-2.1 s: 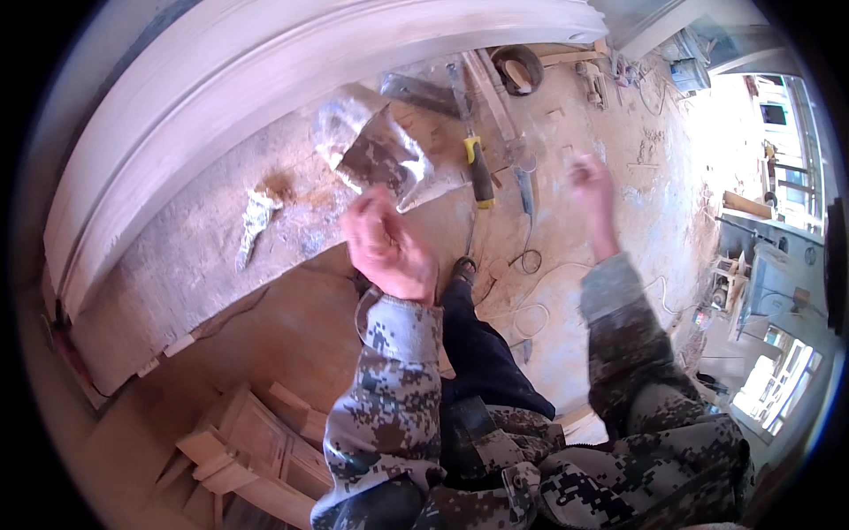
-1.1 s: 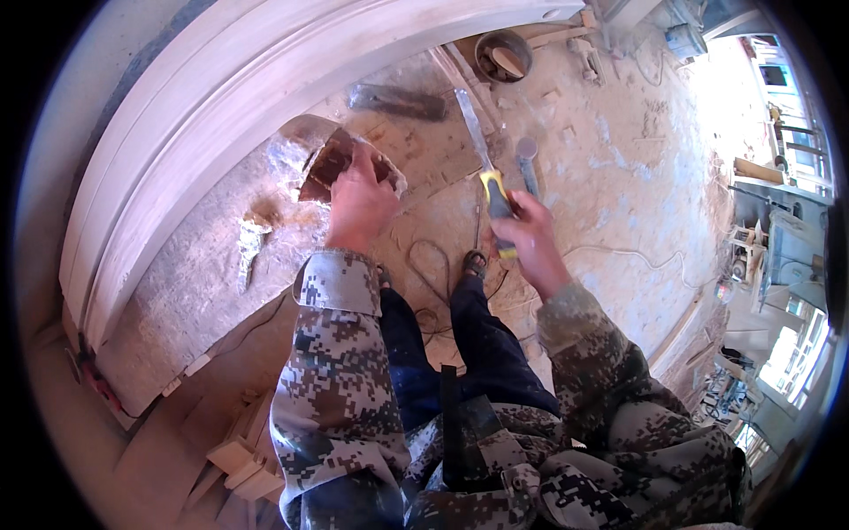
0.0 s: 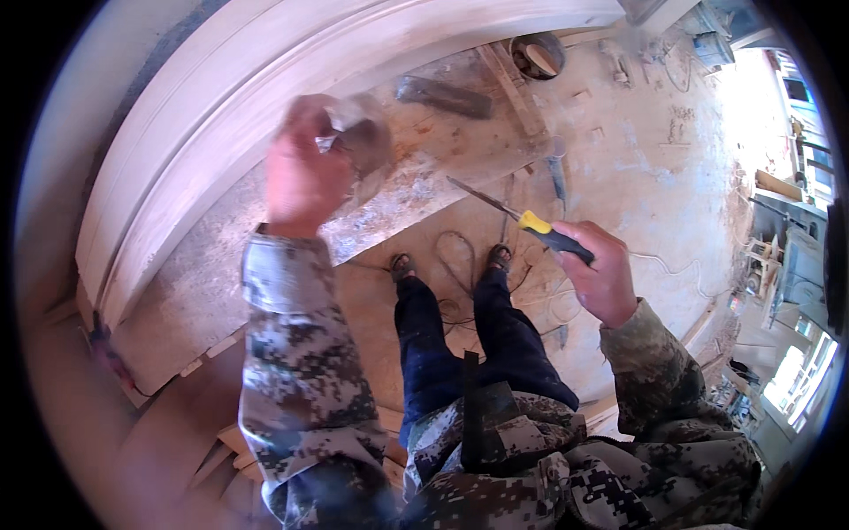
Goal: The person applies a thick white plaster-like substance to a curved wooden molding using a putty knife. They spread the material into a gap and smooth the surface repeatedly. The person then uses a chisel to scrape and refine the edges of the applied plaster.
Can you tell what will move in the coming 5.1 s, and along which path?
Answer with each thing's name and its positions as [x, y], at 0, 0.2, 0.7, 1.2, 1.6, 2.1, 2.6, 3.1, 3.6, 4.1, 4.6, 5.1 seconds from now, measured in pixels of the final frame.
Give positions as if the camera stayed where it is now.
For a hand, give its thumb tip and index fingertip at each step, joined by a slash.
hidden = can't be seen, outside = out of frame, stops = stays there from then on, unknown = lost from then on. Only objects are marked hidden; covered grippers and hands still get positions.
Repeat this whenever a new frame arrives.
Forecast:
cut-open translucent plastic jug: [353, 148] [344, 173] [336, 193] [360, 245] [370, 258] [319, 210] [334, 145] [313, 202] [358, 250] [435, 247] [383, 108] [423, 112]
chisel with yellow and black handle: [528, 221] [535, 223] [493, 219] [549, 215] [447, 256] [463, 223] [492, 206] [477, 234] [506, 274] [523, 246] [541, 217] [581, 215]
left hand: [343, 139]/[344, 114] [406, 153]/[419, 145] [447, 209]/[346, 216] [337, 298]/[344, 284] [395, 330]/[315, 325] [342, 233]/[243, 189] [353, 181]/[286, 131] [250, 186]/[261, 180] [308, 258]/[309, 222] [403, 193]/[394, 173] [380, 37]/[373, 49] [421, 35]/[401, 55]
right hand: [566, 255]/[560, 227] [573, 259]/[569, 233] [543, 246]/[539, 221] [585, 253]/[580, 227] [501, 292]/[491, 263] [480, 269]/[462, 238] [491, 262]/[478, 234] [481, 278]/[460, 245] [491, 330]/[477, 284] [472, 337]/[479, 282] [514, 261]/[503, 224] [549, 250]/[531, 215]

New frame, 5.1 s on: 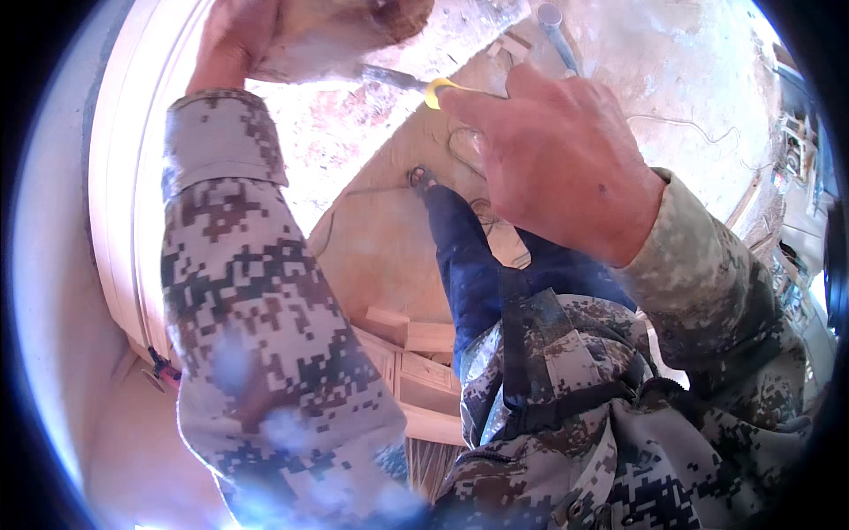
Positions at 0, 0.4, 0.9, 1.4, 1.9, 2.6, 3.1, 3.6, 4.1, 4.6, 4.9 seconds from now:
cut-open translucent plastic jug: [332, 36] outside [412, 27] [308, 51] [385, 28] [353, 30] [298, 41] [304, 22] [308, 17] [292, 41] [271, 41]
chisel with yellow and black handle: [434, 91] [457, 109] [478, 100] [438, 117] [511, 111] [499, 107] [456, 118] [463, 116] [449, 124] [446, 139] [430, 149]
left hand: outside/[272, 1] outside outside [220, 73]/[249, 81] [269, 53]/[279, 60] [212, 63]/[254, 71] [199, 83]/[226, 71] [192, 69]/[217, 70] [179, 46]/[208, 57] [175, 58]/[200, 70] [167, 79]/[194, 79]
right hand: [493, 141]/[453, 103] [512, 194]/[472, 116] [522, 175]/[511, 132] [500, 194]/[500, 175] [553, 208]/[537, 150] [538, 179]/[507, 131] [511, 189]/[487, 135] [513, 168]/[482, 134] [482, 187]/[456, 147] [485, 211]/[469, 173] [464, 208]/[440, 165]

